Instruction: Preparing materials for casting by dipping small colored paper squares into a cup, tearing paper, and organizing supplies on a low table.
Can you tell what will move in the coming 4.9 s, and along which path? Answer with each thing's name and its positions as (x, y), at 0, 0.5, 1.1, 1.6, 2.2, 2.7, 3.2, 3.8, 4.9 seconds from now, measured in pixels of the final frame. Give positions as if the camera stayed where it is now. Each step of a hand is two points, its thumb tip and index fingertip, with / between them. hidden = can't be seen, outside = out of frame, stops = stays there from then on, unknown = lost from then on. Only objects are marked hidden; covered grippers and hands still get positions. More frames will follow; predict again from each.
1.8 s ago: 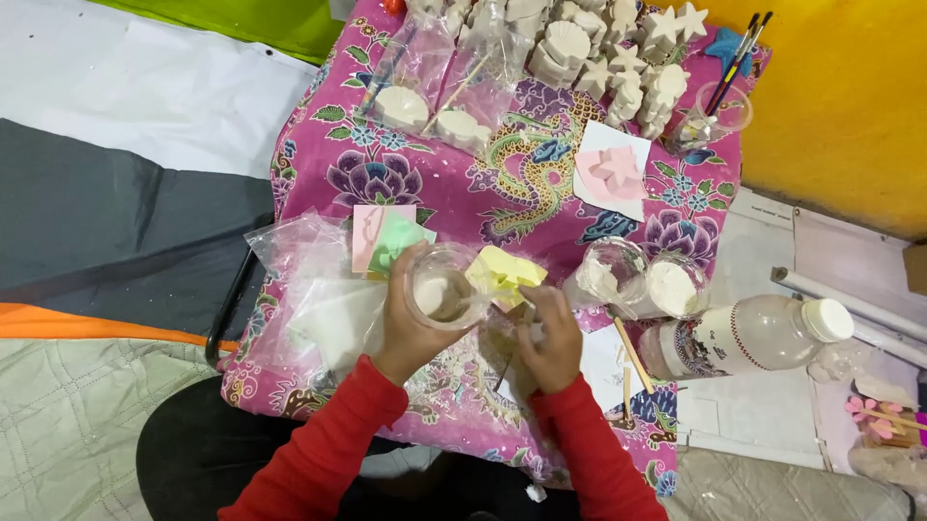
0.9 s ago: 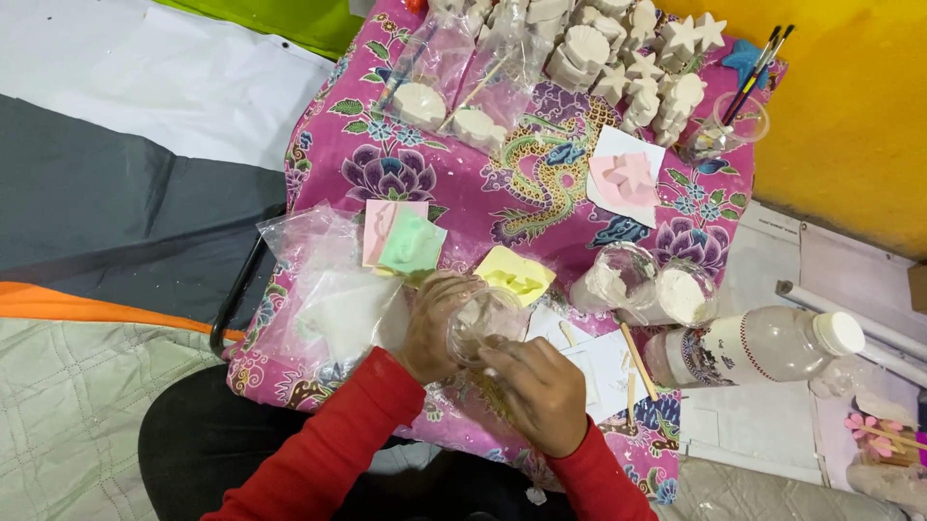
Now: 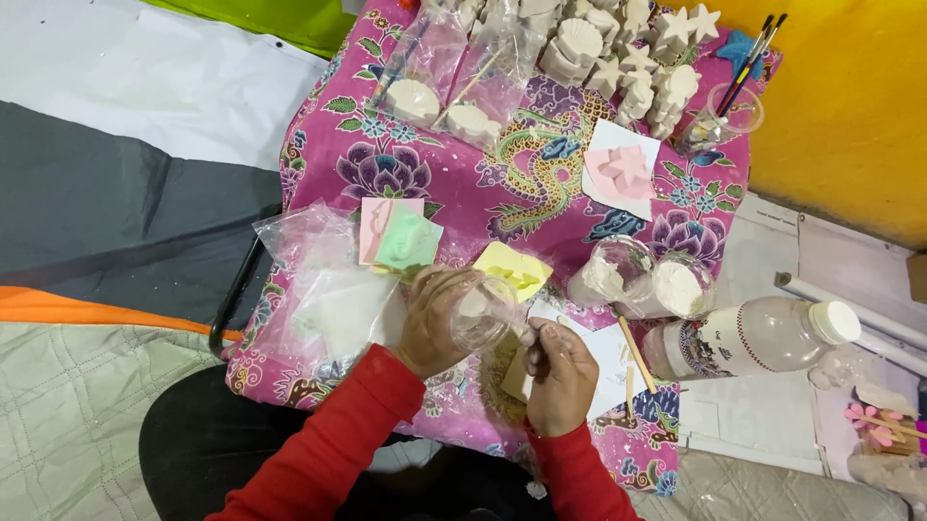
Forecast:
clear plastic cup of plaster mix: (474, 307) (467, 305) (468, 298) (467, 288) (449, 284) (442, 285) (443, 284) (456, 299) (465, 297)
clear plastic spoon: (500, 314) (497, 320) (497, 311) (511, 300) (553, 280) (550, 291) (542, 292) (524, 312) (510, 306)
left hand: (504, 329)/(476, 283) (499, 316)/(476, 298) (500, 306)/(466, 268) (501, 302)/(449, 256) (490, 297)/(427, 248) (483, 298)/(414, 251) (484, 295)/(418, 250) (496, 312)/(446, 262) (500, 310)/(452, 261)
right hand: (550, 331)/(537, 319) (522, 337)/(516, 322) (545, 318)/(533, 314) (569, 309)/(557, 305) (616, 292)/(604, 285) (595, 302)/(586, 299) (574, 308)/(561, 302) (583, 341)/(570, 337) (567, 316)/(553, 311)

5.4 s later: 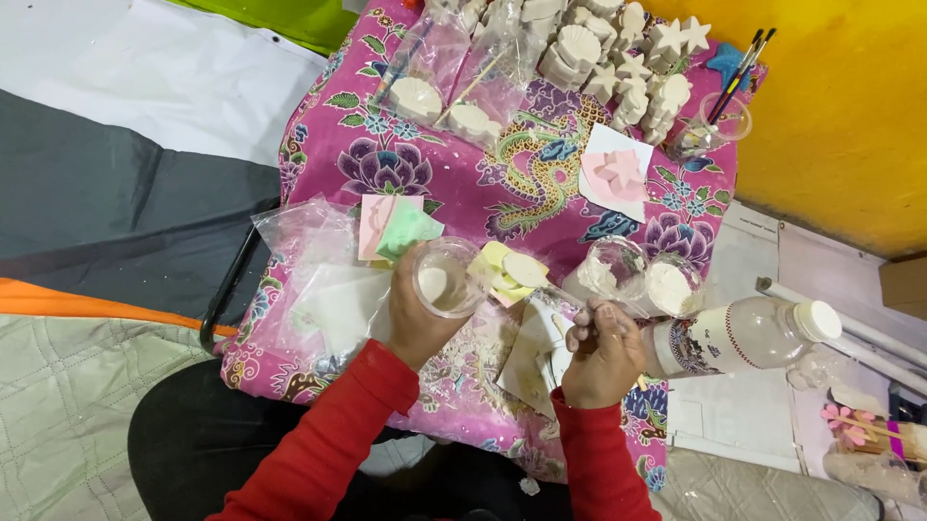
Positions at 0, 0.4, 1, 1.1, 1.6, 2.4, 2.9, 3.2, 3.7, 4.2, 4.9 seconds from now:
clear plastic cup of plaster mix: (446, 279) (445, 281) (447, 283) (448, 283) (461, 302) (455, 293) (445, 283) (447, 283) (465, 301) (458, 298) (446, 280)
clear plastic spoon: (552, 288) (542, 292) (544, 292) (552, 292) (490, 321) (535, 300) (538, 295) (537, 293) (516, 315) (501, 320) (555, 289)
left hand: (481, 294)/(422, 246) (481, 296)/(423, 246) (483, 298)/(427, 248) (483, 298)/(430, 249) (503, 331)/(478, 283) (491, 301)/(444, 254) (478, 295)/(425, 251) (480, 298)/(426, 250) (496, 312)/(456, 265) (488, 311)/(493, 300) (479, 298)/(424, 242)
right hand: (611, 306)/(601, 302) (578, 307)/(568, 304) (590, 312)/(575, 307) (603, 319)/(588, 310) (510, 338)/(504, 330) (596, 319)/(583, 315) (573, 313)/(560, 309) (573, 314)/(559, 307) (563, 344)/(552, 336) (527, 329)/(516, 321) (614, 315)/(608, 308)

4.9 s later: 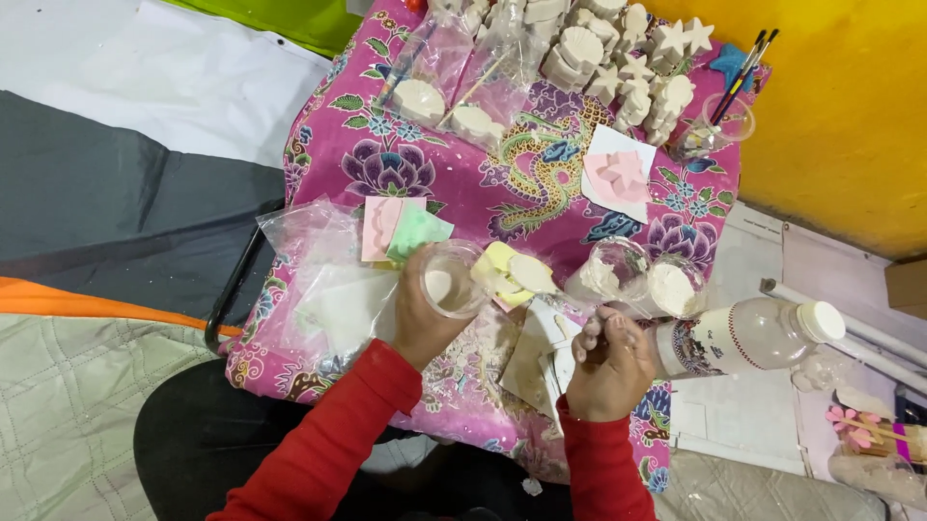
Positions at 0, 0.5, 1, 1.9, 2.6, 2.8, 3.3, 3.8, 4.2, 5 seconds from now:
clear plastic cup of plaster mix: (450, 282) (450, 283) (453, 286) (467, 292) (458, 286) (445, 280) (444, 280) (449, 284) (466, 299) (468, 293)
clear plastic spoon: (559, 292) (545, 296) (540, 298) (510, 312) (555, 297) (557, 295) (529, 300) (559, 299) (497, 319) (516, 310)
left hand: (483, 300)/(429, 244) (485, 300)/(428, 247) (487, 302)/(433, 252) (499, 303)/(503, 288) (487, 301)/(443, 248) (479, 299)/(423, 242) (480, 291)/(422, 244) (483, 292)/(433, 248) (505, 322)/(485, 282) (496, 304)/(458, 260)
right hand: (618, 319)/(611, 311) (581, 313)/(570, 311) (585, 316)/(572, 310) (536, 317)/(525, 315) (615, 319)/(608, 316) (613, 320)/(608, 316) (556, 320)/(545, 317) (620, 327)/(607, 320) (517, 335)/(508, 326) (568, 318)/(556, 314)

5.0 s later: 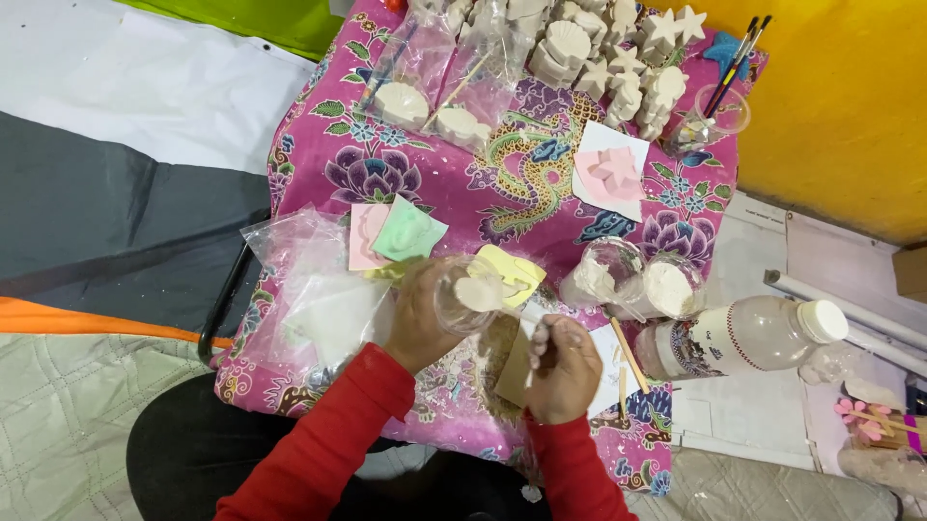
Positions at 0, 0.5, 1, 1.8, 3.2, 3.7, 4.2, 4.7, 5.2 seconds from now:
clear plastic cup of plaster mix: (461, 295) (425, 276) (427, 278) (450, 295) (439, 283) (438, 282) (441, 283) (442, 295) (447, 296)
clear plastic spoon: (510, 311) (537, 295) (522, 298) (488, 320) (552, 306) (522, 298) (546, 293) (482, 320) (497, 315)
left hand: (489, 306)/(449, 262) (466, 285)/(393, 241) (471, 294)/(401, 245) (480, 305)/(478, 295) (473, 289)/(416, 252) (474, 290)/(415, 252) (471, 292)/(417, 254) (476, 303)/(472, 296) (481, 313)/(492, 302)
right hand: (563, 318)/(551, 315) (589, 310)/(576, 308) (548, 315)/(539, 315) (504, 333)/(499, 323) (605, 321)/(593, 320) (547, 317)/(538, 314) (606, 313)/(589, 309) (497, 333)/(490, 322) (526, 321)/(515, 323)

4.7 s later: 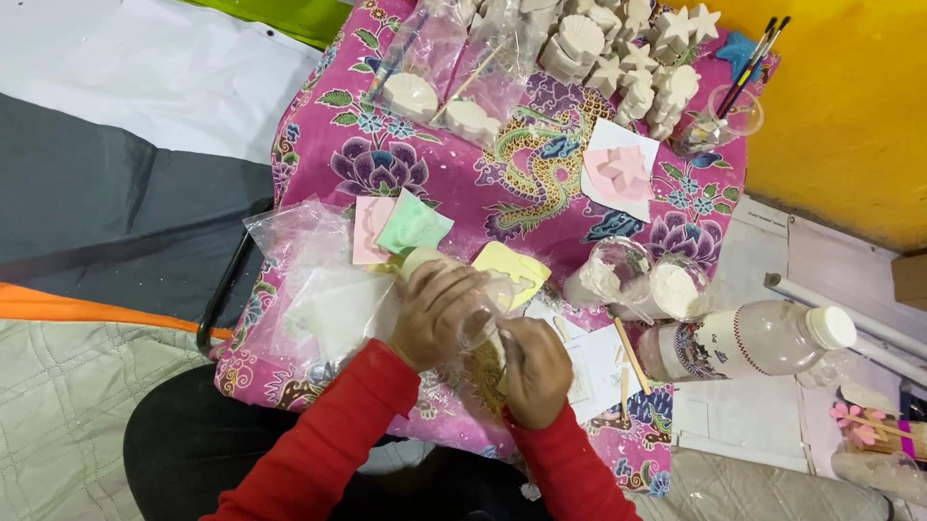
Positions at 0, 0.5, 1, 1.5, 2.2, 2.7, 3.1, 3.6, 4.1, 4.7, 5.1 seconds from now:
clear plastic cup of plaster mix: (449, 292) (455, 293) (450, 284) (438, 276) (443, 279) (458, 294) (451, 292) (463, 296) (439, 278) stops
clear plastic spoon: (490, 318) (503, 313) (533, 303) (540, 293) (541, 294) (517, 316) (496, 316) (504, 313) (560, 296) (519, 300) (537, 295)
left hand: (483, 301)/(479, 294) (489, 311)/(501, 301) (479, 285)/(431, 247) (482, 279)/(416, 241) (480, 285)/(422, 244) (498, 316)/(467, 271) (494, 313)/(499, 305) (503, 309)/(483, 281) (478, 280)/(419, 243) stops
right hand: (504, 331)/(498, 321) (532, 320)/(521, 322) (597, 320)/(586, 319) (581, 308)/(568, 305) (583, 315)/(569, 312) (557, 346)/(541, 344) (516, 319)/(499, 326) (551, 320)/(538, 316) (620, 316)/(606, 313) (541, 322)/(532, 320) (572, 316)/(561, 314)

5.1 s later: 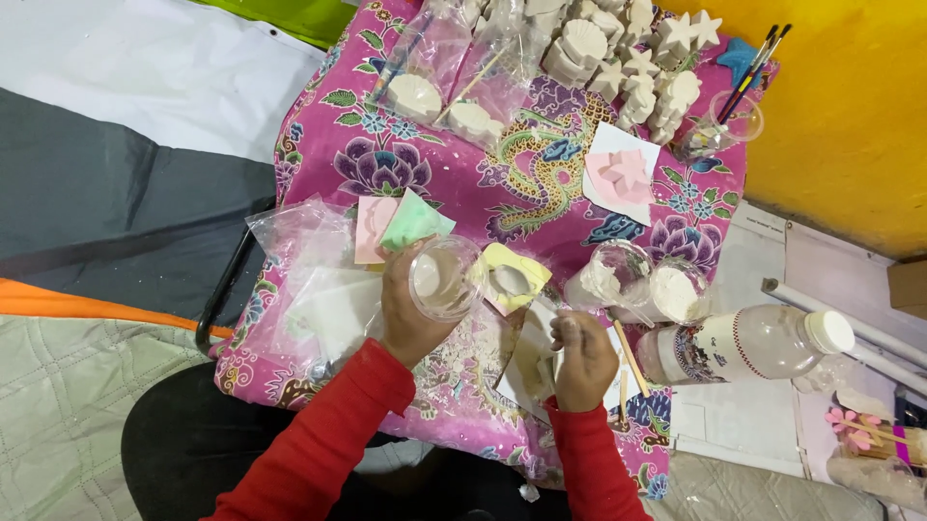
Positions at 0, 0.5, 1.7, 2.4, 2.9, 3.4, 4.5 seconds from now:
clear plastic cup of plaster mix: (442, 278) (461, 293) (465, 298) (447, 281) stops
clear plastic spoon: (537, 297) (513, 309) (504, 313) (544, 295) (529, 301) (538, 297) (594, 362)
left hand: (477, 285)/(420, 247) (496, 307)/(467, 260) (497, 304)/(478, 272) (477, 287)/(427, 250) (478, 288)/(427, 249) (478, 289)/(429, 249) (474, 298)/(429, 250)
right hand: (573, 318)/(562, 316) (562, 335)/(551, 324) (551, 323)/(538, 320) (579, 318)/(566, 313) (555, 324)/(544, 317) (582, 317)/(568, 311) (614, 418)/(614, 404)

